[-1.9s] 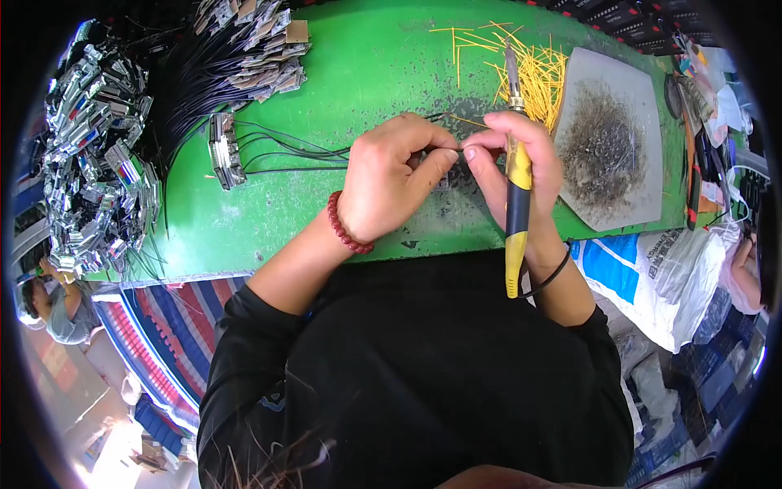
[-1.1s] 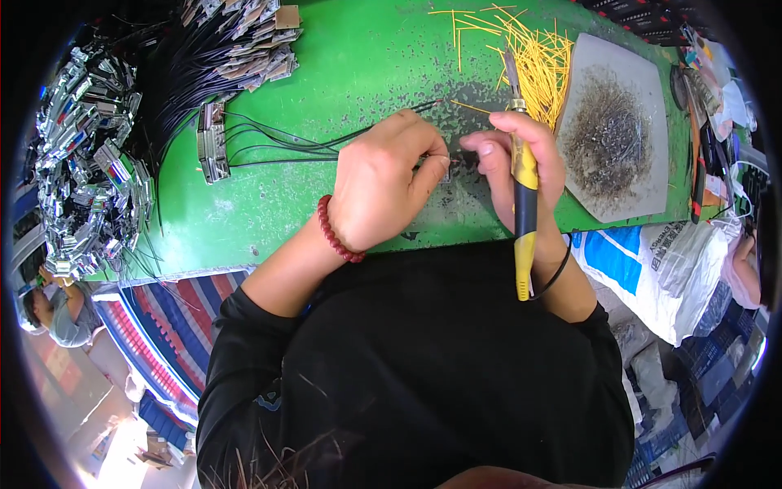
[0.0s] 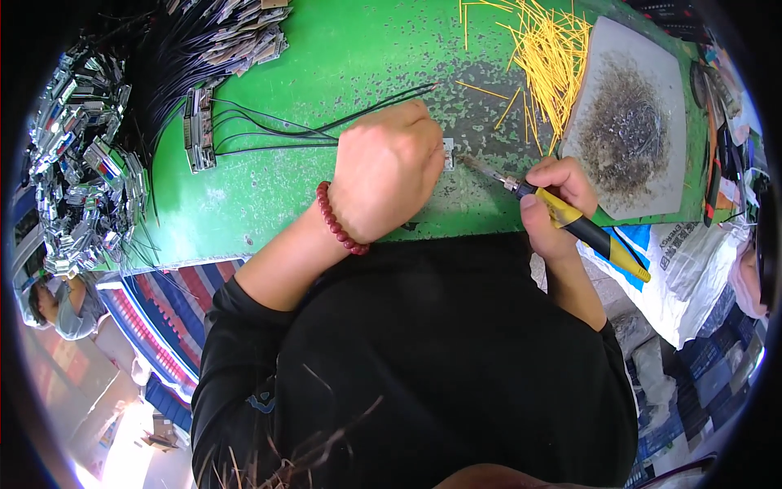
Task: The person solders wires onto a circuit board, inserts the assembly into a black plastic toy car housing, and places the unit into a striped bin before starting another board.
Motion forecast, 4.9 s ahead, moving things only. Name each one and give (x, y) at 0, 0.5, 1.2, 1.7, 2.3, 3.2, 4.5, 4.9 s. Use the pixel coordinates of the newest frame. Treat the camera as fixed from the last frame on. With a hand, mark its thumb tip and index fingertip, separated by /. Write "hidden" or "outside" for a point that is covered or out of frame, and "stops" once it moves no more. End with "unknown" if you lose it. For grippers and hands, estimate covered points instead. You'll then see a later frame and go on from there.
yellow and black soldering iron: (560, 214) (564, 213) (555, 210) (567, 211) (572, 207) (525, 144) (534, 172) (535, 178)
left hand: (433, 145)/(427, 150) (435, 145)/(429, 148) (437, 144)/(430, 146) (434, 143)/(428, 146) (387, 104)/(384, 94) (435, 138)/(427, 119) (430, 133)/(424, 131) (429, 144)/(425, 143)
right hand: (519, 195)/(532, 180) (526, 195)/(541, 180) (518, 195)/(530, 181) (537, 196)/(552, 180) (545, 195)/(562, 173) (455, 112)/(474, 63) (481, 132)/(497, 102) (477, 141)/(492, 105)

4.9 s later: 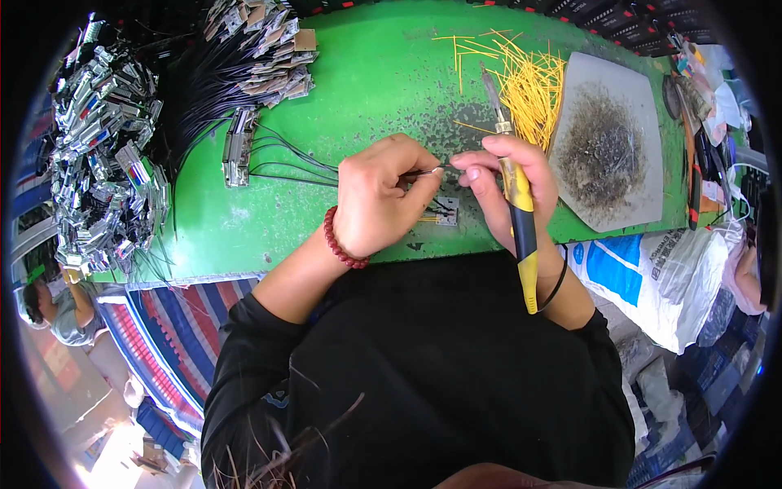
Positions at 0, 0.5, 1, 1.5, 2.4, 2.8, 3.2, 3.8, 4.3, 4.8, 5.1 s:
yellow and black soldering iron: (518, 196) (504, 183) (517, 189) (504, 188) (489, 221) (484, 220) (510, 194) (539, 210) (502, 188) (498, 185) (481, 181)
small circuit board with yellow leads: (447, 211) (447, 211) (447, 211) (447, 211) (449, 215) (457, 192) (465, 168) stops
chrome light piece with black wires: (240, 147) (240, 148) (243, 148) (242, 146) (240, 146) (246, 147) (252, 146) (260, 146) (253, 147) stops
left hand: (432, 173)/(428, 172) (436, 181)/(434, 177) (436, 182)/(431, 181) (437, 183)/(431, 179) (425, 178)/(420, 178) (430, 184)/(424, 183) (446, 179)/(447, 173) stops
right hand: (470, 169)/(481, 139) (450, 170)/(458, 135) (466, 182)/(480, 138) (453, 174)/(461, 143) (470, 212)/(456, 196) (458, 210)/(447, 195) (482, 179)/(482, 146) (508, 189)/(511, 170) (464, 180)/(471, 149) (477, 176)/(471, 149) (469, 174)/(456, 149)

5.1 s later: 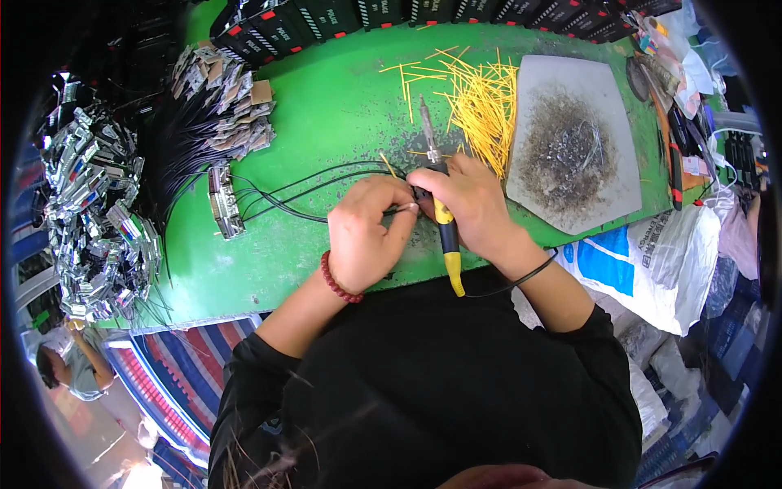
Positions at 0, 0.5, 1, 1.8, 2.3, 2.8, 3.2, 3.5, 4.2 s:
yellow and black soldering iron: (441, 205) (551, 215) (630, 250) (623, 235) (524, 239) (512, 241) (516, 240) (510, 239) (520, 235)
left hand: (408, 207)/(405, 203) (403, 200)/(403, 197) (389, 204)/(390, 203) (391, 204)/(391, 202) (404, 202)/(401, 203) stops
right hand: (429, 200)/(412, 179) (518, 194)/(518, 158) (618, 223)/(625, 217) (610, 213)/(611, 209) (492, 233)/(500, 219) (480, 231)/(488, 218) (482, 230)/(491, 215) (475, 231)/(483, 217) (488, 226)/(494, 213)

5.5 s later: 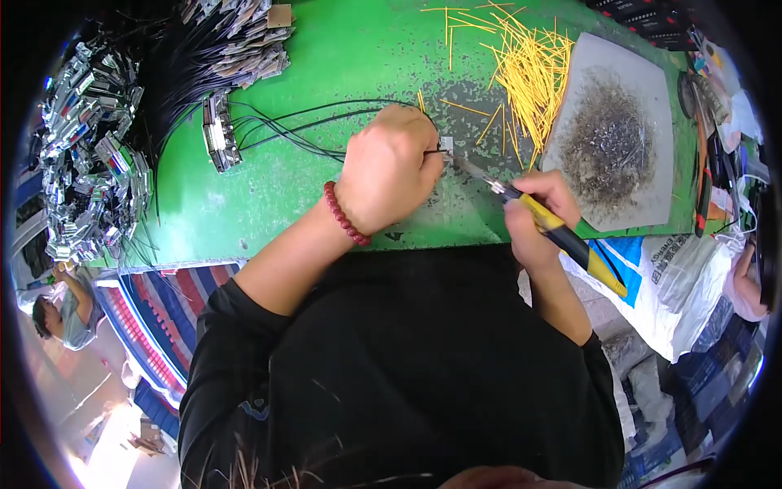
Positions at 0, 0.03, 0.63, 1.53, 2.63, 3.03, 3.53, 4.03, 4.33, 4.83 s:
yellow and black soldering iron: (544, 218) (549, 220) (501, 163) (511, 173) (509, 194) (509, 196) (498, 166) (550, 200) (557, 217) (550, 216)
right hand: (509, 202)/(520, 186) (513, 201)/(523, 185) (455, 144)/(461, 106) (473, 146)/(476, 117) (469, 162)/(474, 136) (469, 166)/(475, 139) (463, 150)/(467, 112) (512, 169)/(516, 126) (527, 201)/(534, 175) (511, 196)/(528, 183)

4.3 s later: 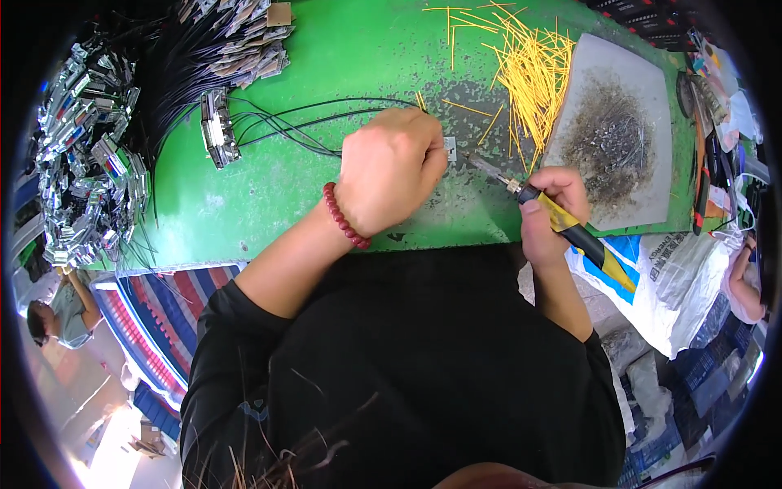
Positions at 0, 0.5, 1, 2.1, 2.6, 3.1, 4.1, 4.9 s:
yellow and black soldering iron: (555, 216) (548, 215) (552, 216) (495, 181) (484, 185) (594, 216) (645, 244) (551, 216)
chrome light piece with black wires: (219, 128) (218, 129) (218, 129) (218, 128) (217, 130) (221, 128) (240, 126) (219, 130)
left hand: (434, 149)/(428, 149) (432, 149)/(425, 151) (433, 149)/(426, 150) (434, 150)/(427, 152) (429, 153)/(424, 150) (430, 149)/(425, 152) (417, 150)/(412, 151) (432, 151)/(425, 151)
right hand: (525, 201)/(531, 175) (510, 196)/(526, 183) (510, 196)/(528, 183) (456, 153)/(459, 122) (453, 154)/(451, 124) (579, 218)/(571, 156) (633, 211)/(641, 217) (512, 198)/(532, 189)

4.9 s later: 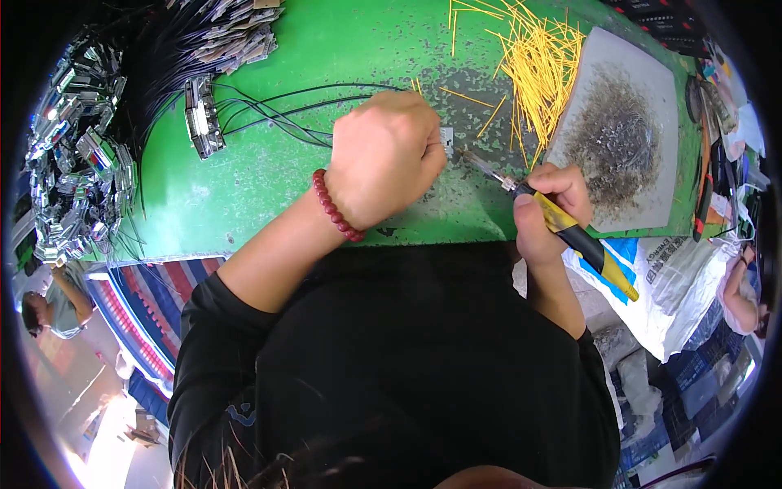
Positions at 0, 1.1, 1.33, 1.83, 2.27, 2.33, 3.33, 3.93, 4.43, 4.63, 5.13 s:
yellow and black soldering iron: (553, 216) (546, 209) (552, 212) (554, 216) (555, 216) (556, 215) (541, 204) (557, 216) (549, 196) (536, 190) (549, 199)
chrome light piece with black wires: (203, 117) (205, 116) (204, 114) (205, 115) (206, 115) (207, 115) (203, 115) (204, 111) (198, 117) (165, 132) hidden
left hand: (429, 141)/(422, 141) (425, 140)/(421, 141) (425, 141)/(420, 142) (429, 140)/(419, 144) (424, 141)/(418, 143) (425, 139)/(418, 141) (426, 133)/(416, 134) (423, 129)/(414, 130) (434, 150)/(427, 146) (381, 48)/(376, 36) unknown
right hand: (513, 195)/(535, 186) (503, 188)/(525, 179) (513, 191)/(534, 184) (515, 194)/(537, 185) (513, 194)/(536, 186) (513, 194)/(536, 186) (497, 184)/(520, 176) (517, 191)/(539, 181) (512, 171)/(540, 157) (503, 169)/(520, 138) (528, 161)/(537, 133)

